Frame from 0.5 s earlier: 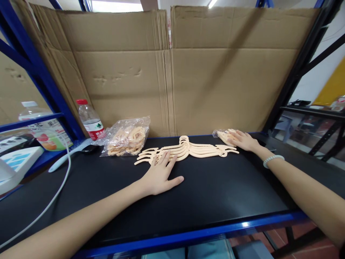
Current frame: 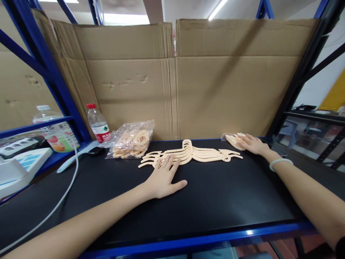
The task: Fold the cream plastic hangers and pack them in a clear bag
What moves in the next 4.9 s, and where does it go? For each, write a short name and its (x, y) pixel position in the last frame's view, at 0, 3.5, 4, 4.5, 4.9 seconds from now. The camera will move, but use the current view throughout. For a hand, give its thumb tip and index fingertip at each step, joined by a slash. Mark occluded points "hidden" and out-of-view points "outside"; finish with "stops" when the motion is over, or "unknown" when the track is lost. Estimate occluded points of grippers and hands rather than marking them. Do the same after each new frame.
left hand: (187, 182)/(179, 160) (174, 166)/(181, 157) (174, 165)/(182, 158) (170, 161)/(175, 157) (168, 161)/(171, 158)

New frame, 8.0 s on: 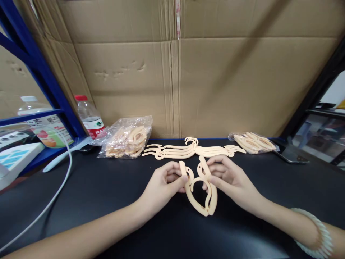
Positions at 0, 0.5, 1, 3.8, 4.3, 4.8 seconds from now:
cream plastic folding hanger: (202, 193) (202, 190) (191, 186) (187, 185) stops
left hand: (193, 176)/(188, 173) (196, 178)/(191, 174) (188, 170)/(186, 164) (174, 191)/(179, 188) (165, 161)/(168, 159) (161, 160)/(163, 157)
right hand: (208, 177)/(207, 166) (205, 180)/(200, 165) (202, 182)/(192, 168) unknown

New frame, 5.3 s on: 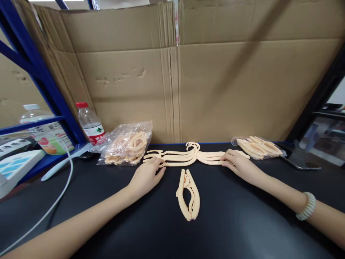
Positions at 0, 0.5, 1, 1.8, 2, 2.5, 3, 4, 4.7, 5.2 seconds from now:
cream plastic folding hanger: (196, 160) (196, 155) (195, 155) (192, 157) (192, 157) (196, 157) (196, 158) (200, 193) (200, 205) (211, 214)
left hand: (163, 167)/(164, 165) (164, 167)/(162, 163) (168, 169)/(165, 160) (175, 176)/(177, 168) (172, 171)/(175, 164) (171, 169)/(172, 160) (167, 160)/(165, 154) (185, 178)/(185, 178) (193, 187)/(191, 183) (195, 191)/(192, 184)
right hand: (223, 162)/(221, 165) (229, 159)/(228, 160) (226, 161)/(225, 162) (227, 163)/(224, 159) (226, 163)/(222, 159) (228, 160)/(222, 160) (228, 160)/(226, 147) (218, 179)/(212, 164) (211, 217)/(198, 205) (211, 215)/(198, 204)

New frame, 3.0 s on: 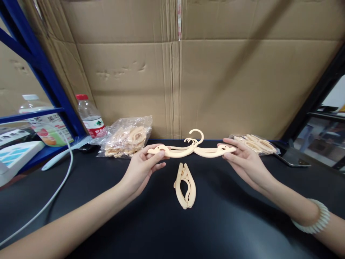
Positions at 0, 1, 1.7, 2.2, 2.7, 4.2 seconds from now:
cream plastic folding hanger: (194, 151) (196, 183) (196, 194) (206, 202) (206, 182) (202, 178)
left hand: (166, 151)/(164, 147) (183, 168)/(183, 168) (190, 176)/(188, 173) (192, 179)/(189, 174) (189, 205)/(198, 193) (174, 171)/(178, 168)
right hand: (224, 153)/(223, 141) (214, 169)/(209, 156) (206, 203)/(194, 192) (206, 200)/(195, 191) (204, 183)/(201, 178) (213, 172)/(206, 163)

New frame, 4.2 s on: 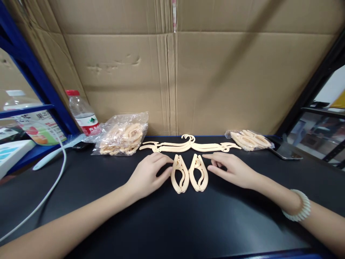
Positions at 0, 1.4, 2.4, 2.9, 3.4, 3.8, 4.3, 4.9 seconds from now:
cream plastic folding hanger: (191, 147) (192, 145) (191, 135) (187, 142) (188, 143) (188, 146) (195, 183) (191, 182)
left hand: (171, 167)/(174, 164) (161, 157)/(160, 146) (161, 154)/(154, 142) (167, 160)/(167, 145) (168, 158)/(167, 151) (165, 152)/(160, 144) (183, 170)/(181, 170) (185, 174)/(183, 172)
right hand: (209, 167)/(202, 159) (219, 150)/(219, 152) (219, 149)/(219, 149) (218, 151)/(218, 152) (221, 147)/(219, 149) (220, 148)/(219, 143) (213, 159)/(215, 152) (206, 188)/(191, 176)

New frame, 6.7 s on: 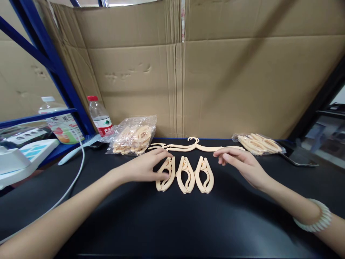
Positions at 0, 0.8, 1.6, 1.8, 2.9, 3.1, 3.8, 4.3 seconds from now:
cream plastic folding hanger: (196, 147) (196, 147) (195, 149) (197, 146) (192, 140) (194, 139) (197, 144) (198, 147)
left hand: (168, 177)/(172, 161) (162, 155)/(167, 150) (165, 153)/(167, 153) (164, 152)/(167, 151) (173, 156)/(172, 148) (173, 155)/(171, 147) (174, 155)/(172, 148) (168, 146)/(168, 139)
right hand: (223, 155)/(215, 155) (231, 151)/(226, 148) (226, 152)/(226, 155) (231, 149)/(230, 150) (230, 149)/(230, 148) (230, 149)/(228, 148) (227, 154)/(225, 149) (238, 142)/(241, 135)

